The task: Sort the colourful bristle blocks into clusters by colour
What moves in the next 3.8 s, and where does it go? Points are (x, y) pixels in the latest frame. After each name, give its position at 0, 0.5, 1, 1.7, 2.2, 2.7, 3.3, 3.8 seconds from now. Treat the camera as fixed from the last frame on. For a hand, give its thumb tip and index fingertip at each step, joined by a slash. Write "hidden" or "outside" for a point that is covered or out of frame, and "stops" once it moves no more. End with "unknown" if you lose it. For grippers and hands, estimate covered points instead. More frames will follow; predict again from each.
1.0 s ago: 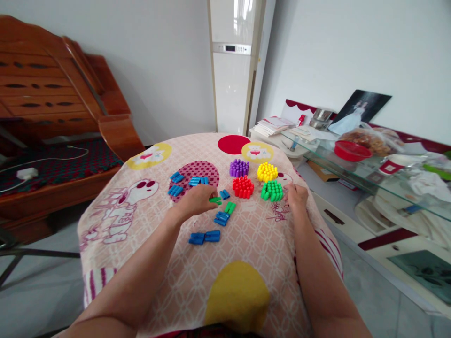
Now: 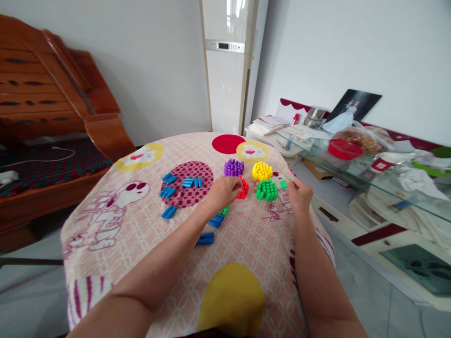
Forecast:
blue bristle block: (169, 178) (169, 178) (169, 178) (169, 178) (169, 178) (169, 178) (175, 168) (245, 203)
left hand: (238, 190)/(241, 190) (219, 197)/(220, 200) (225, 209)/(224, 207) (266, 199)/(270, 199) (270, 200)/(272, 195) (161, 173)/(161, 168) (175, 169)/(176, 164) (238, 198)/(245, 197)

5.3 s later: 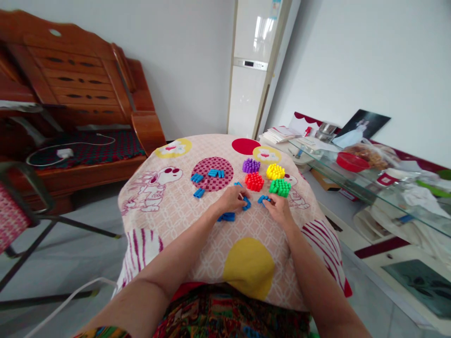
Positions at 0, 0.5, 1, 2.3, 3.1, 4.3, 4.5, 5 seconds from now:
blue bristle block: (246, 203) (256, 201) (258, 198) hidden hidden hidden hidden hidden
blue bristle block: (213, 173) (213, 173) (213, 173) (220, 176) (248, 199) (252, 203) stops
blue bristle block: (221, 174) (221, 174) (221, 174) (221, 174) (221, 174) (225, 177) (228, 179) (234, 182)
left hand: (244, 204)/(249, 200) (256, 208)/(260, 200) (260, 207)/(258, 199) (225, 183)/(225, 176) (244, 202)/(253, 193) (224, 181)/(228, 174) (226, 181)/(227, 179) (230, 182)/(233, 182)

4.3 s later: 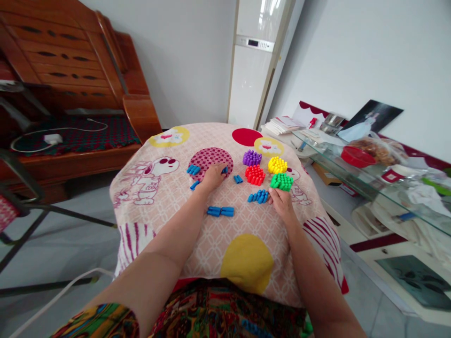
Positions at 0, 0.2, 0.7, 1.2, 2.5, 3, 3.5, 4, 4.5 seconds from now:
blue bristle block: (225, 170) (228, 172) (234, 175) hidden hidden hidden hidden hidden hidden
blue bristle block: (228, 211) (228, 211) (228, 211) (228, 211) (258, 198) hidden hidden hidden hidden
blue bristle block: (193, 170) (193, 170) (193, 170) (193, 170) (193, 170) (193, 170) (192, 169) (249, 177) hidden
left hand: (223, 174)/(228, 167) (225, 174)/(226, 172) (230, 175)/(233, 175) (252, 191)/(254, 191) (256, 201)/(260, 199) (244, 182)/(244, 179) (191, 172)/(195, 169) (245, 180)/(249, 179) (257, 186)/(260, 189)

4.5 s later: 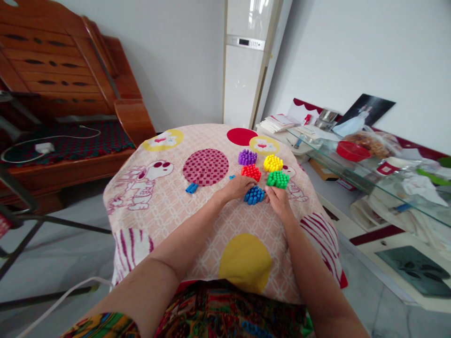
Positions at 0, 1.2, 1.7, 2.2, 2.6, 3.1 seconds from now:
blue bristle block: (232, 177) (262, 194) hidden hidden hidden hidden
blue bristle block: (191, 188) (191, 188) (191, 188) (192, 188) (218, 185) (257, 198)
left hand: (253, 185)/(256, 188) (260, 191)/(264, 189) (263, 199)/(266, 200) (194, 188)/(197, 183) (219, 184)/(222, 182) (252, 202)/(256, 202)

